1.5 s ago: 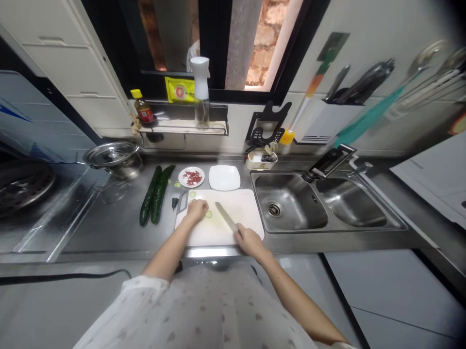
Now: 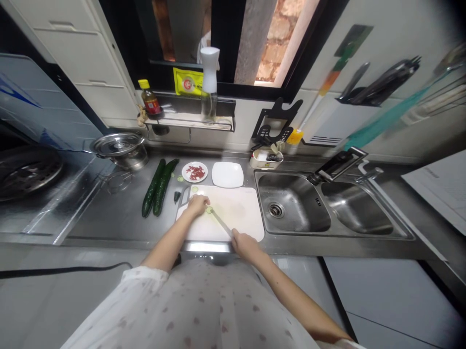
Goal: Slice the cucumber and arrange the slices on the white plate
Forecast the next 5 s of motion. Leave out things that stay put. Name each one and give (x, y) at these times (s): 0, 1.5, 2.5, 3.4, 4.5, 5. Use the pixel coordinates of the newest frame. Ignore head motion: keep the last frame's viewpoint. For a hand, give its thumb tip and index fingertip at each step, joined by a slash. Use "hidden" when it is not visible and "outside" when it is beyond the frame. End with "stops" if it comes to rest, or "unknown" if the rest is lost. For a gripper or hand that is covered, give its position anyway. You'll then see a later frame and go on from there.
kitchen knife: (224, 226) (222, 224) (224, 222) (225, 225) (227, 229) (237, 228)

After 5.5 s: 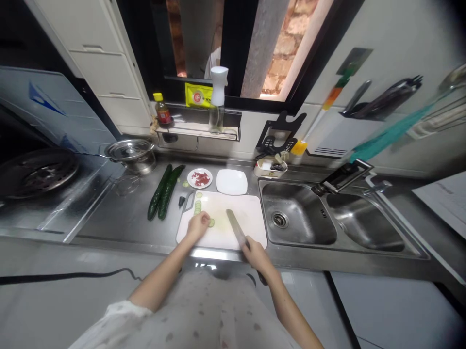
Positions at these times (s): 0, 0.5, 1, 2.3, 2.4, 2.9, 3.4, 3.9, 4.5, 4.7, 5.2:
kitchen knife: (240, 236) (239, 233) (240, 232) (241, 235) (239, 234) (232, 232) (226, 230) (226, 230) (223, 227) stops
cucumber slice: (211, 222) (196, 220) (196, 221) (196, 221) (196, 221) (196, 221) (196, 221) (196, 221) hidden hidden hidden
cucumber slice: (199, 195) (199, 195) (199, 195) (211, 209) stops
left hand: (208, 221)/(208, 219) (193, 218)/(193, 217) (196, 208)/(195, 204) (210, 206)/(213, 205) (211, 207)/(214, 208) (210, 206)/(216, 204) (208, 207)/(213, 204) stops
right hand: (244, 243)/(242, 245) (242, 240)/(241, 243) (243, 240)/(242, 242) (244, 242)/(244, 245) (243, 243)/(243, 245) (237, 243)/(237, 244) (234, 243)/(233, 244) (234, 243)/(232, 242) (231, 241)/(229, 238) stops

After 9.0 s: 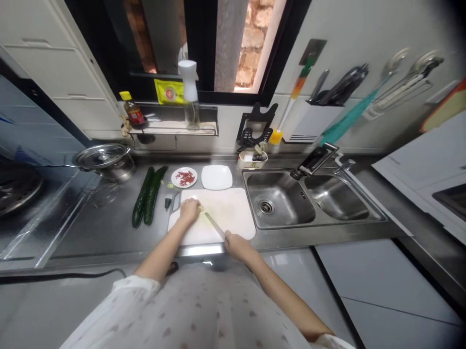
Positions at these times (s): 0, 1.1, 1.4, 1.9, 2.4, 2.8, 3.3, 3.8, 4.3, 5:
kitchen knife: (217, 228) (220, 227) (220, 227) (234, 217) (242, 212) (241, 212) (241, 208) stops
square white plate: (216, 176) (216, 176) (216, 176) (216, 176) (216, 176) (216, 176) (216, 176) (217, 176) (217, 175) (213, 204)
cucumber slice: (201, 208) (185, 221) stops
left hand: (199, 207)/(199, 206) (181, 222)/(181, 220) (180, 222)/(182, 220) (181, 222)/(182, 220) (180, 223)/(182, 221) (189, 209)/(191, 206) (202, 190)/(199, 189) (205, 188)/(206, 191) (203, 187)/(204, 189) (197, 219)/(196, 221)
right hand: (227, 240)/(225, 238) (230, 239)/(227, 240) (229, 239)/(228, 240) (237, 224)/(238, 224) (243, 216)/(246, 212) (243, 217)/(247, 217) (242, 194)/(245, 193) (231, 183)/(234, 184) (232, 184)/(233, 186) (230, 213)/(233, 216)

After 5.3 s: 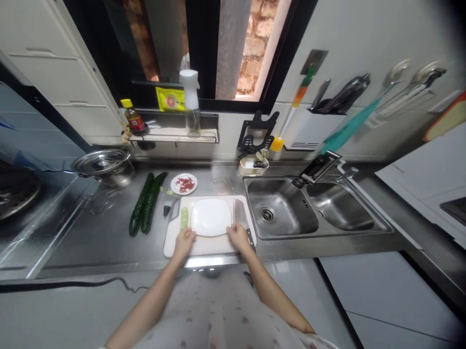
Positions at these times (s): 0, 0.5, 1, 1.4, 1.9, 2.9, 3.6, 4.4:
cucumber slice: (183, 227) (183, 227) (183, 227) (183, 227) (183, 227) (194, 229) (200, 226) (204, 221)
left hand: (195, 231)/(194, 233) (195, 235)/(194, 236) (196, 235)/(194, 236) (193, 235)/(191, 236) (183, 233)/(177, 232) (192, 227)/(190, 226) (201, 224)/(198, 219) (203, 218)/(204, 214)
right hand: (229, 227)/(231, 230) (229, 230)/(230, 233) (228, 231)/(229, 233) (228, 231)/(230, 233) (230, 230)/(231, 229) (216, 223)/(215, 222) (203, 222)/(203, 224) (206, 219)/(206, 222)

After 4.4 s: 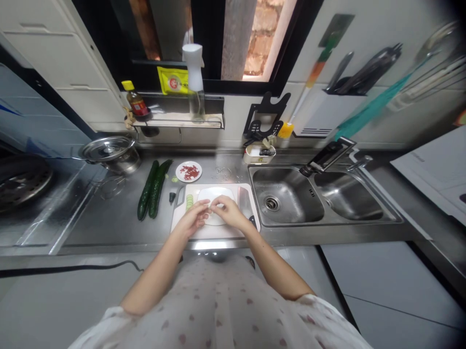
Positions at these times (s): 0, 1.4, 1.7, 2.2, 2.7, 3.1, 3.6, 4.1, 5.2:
cucumber slice: (210, 207) (214, 196) (215, 195) hidden hidden hidden hidden hidden (217, 194)
left hand: (209, 204)/(209, 201) (210, 196)/(212, 190) (212, 194)/(214, 188) (213, 194)/(215, 194) (213, 191)/(215, 191) (213, 192)/(214, 190) (213, 192)/(214, 190) (213, 192)/(214, 191) (191, 214)/(186, 212)
right hand: (212, 205)/(212, 209) (219, 198)/(218, 200) (219, 197)/(219, 198) (217, 200)/(220, 201) (218, 197)/(218, 199) (218, 198)/(218, 198) (218, 197)/(218, 199) (219, 195)/(218, 196) (224, 213)/(220, 210)

